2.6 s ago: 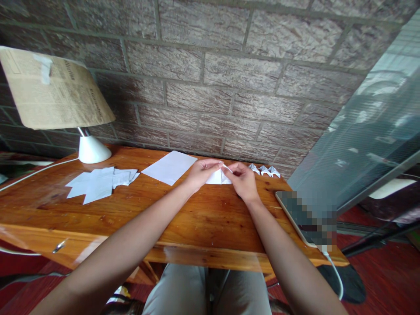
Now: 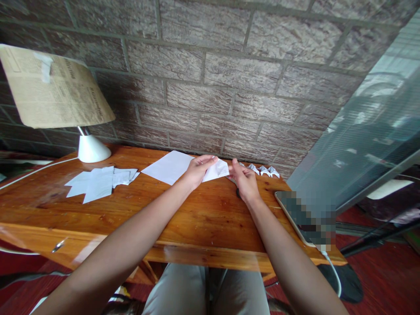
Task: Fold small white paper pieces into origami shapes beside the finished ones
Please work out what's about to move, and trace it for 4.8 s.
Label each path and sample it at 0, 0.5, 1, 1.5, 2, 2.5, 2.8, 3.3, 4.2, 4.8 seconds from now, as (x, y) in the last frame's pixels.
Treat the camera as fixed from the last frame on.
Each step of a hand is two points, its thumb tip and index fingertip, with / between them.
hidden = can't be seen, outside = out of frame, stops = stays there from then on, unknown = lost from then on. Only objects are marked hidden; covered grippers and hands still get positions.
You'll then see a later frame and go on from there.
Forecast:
partly folded white origami paper: (217, 171) (217, 173) (218, 173) (219, 173) (220, 174) (219, 176) (220, 180) (223, 175) stops
left hand: (220, 160)/(218, 159) (221, 161)/(220, 160) (220, 158)/(220, 162) (224, 166)/(223, 160) (224, 165)/(224, 162) (223, 165)/(221, 164) (222, 168)/(221, 167) (222, 165)/(219, 164) (222, 165)/(218, 164) (219, 162)/(218, 164)
right hand: (233, 159)/(225, 169) (226, 165)/(222, 173) (228, 164)/(226, 174) (227, 164)/(225, 164) (225, 167)/(226, 165) (226, 166)/(224, 166) (223, 167)/(219, 170) (230, 169)/(224, 168) (221, 173)/(221, 175) (222, 173)/(219, 173)

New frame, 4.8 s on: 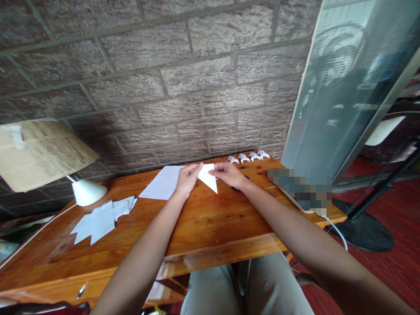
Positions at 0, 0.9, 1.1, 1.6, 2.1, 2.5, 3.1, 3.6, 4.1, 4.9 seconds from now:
partly folded white origami paper: (209, 176) (212, 171) (212, 171) (211, 168) (212, 168) (211, 167) (212, 166) (214, 166) (216, 171) (213, 169)
left hand: (203, 164)/(205, 166) (204, 165)/(205, 164) (204, 166)/(205, 165) (205, 165)/(204, 165) (208, 168)/(208, 164) (207, 166)/(208, 164) (209, 169)/(207, 160) (210, 169)/(207, 158) (210, 167)/(210, 163) (209, 169)/(209, 159)
right hand: (208, 173)/(207, 174) (211, 167)/(210, 163) (211, 166)/(211, 161) (210, 166)/(214, 164) (210, 167)/(211, 166) (209, 169)/(208, 166) (213, 162)/(211, 158) (213, 163)/(218, 152) (213, 162)/(215, 159) (213, 161)/(210, 160)

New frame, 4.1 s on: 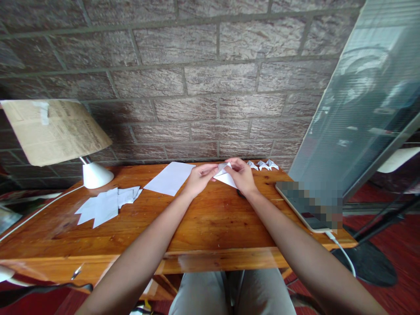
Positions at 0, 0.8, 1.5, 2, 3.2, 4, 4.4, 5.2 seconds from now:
partly folded white origami paper: (225, 175) (223, 172) (223, 177) (223, 181) (220, 176) (218, 176) stops
right hand: (224, 165)/(226, 163) (225, 164)/(221, 163) (224, 164)/(222, 165) (223, 168)/(222, 167) (219, 169)/(215, 169) (218, 171)/(218, 169) (218, 174)/(215, 170) (217, 172)/(214, 169)

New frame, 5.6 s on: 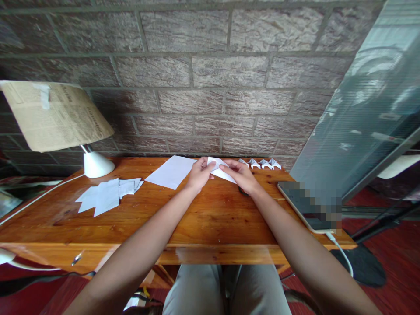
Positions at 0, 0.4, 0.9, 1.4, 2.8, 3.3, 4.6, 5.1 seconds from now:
partly folded white origami paper: (220, 169) (221, 168) (223, 168) (227, 170) (228, 177) (225, 178) (224, 169) (226, 167)
left hand: (218, 161)/(214, 162) (219, 161)/(212, 161) (221, 162)/(216, 158) (225, 166)/(224, 163) (225, 170)/(226, 173) (224, 168)/(226, 173) (220, 163)/(221, 165) (219, 162)/(220, 158)
right hand: (220, 168)/(217, 163) (223, 165)/(220, 164) (224, 163)/(222, 166) (226, 164)/(224, 168) (225, 175)/(226, 173) (223, 173)/(225, 174) (227, 166)/(229, 158) (227, 165)/(228, 159)

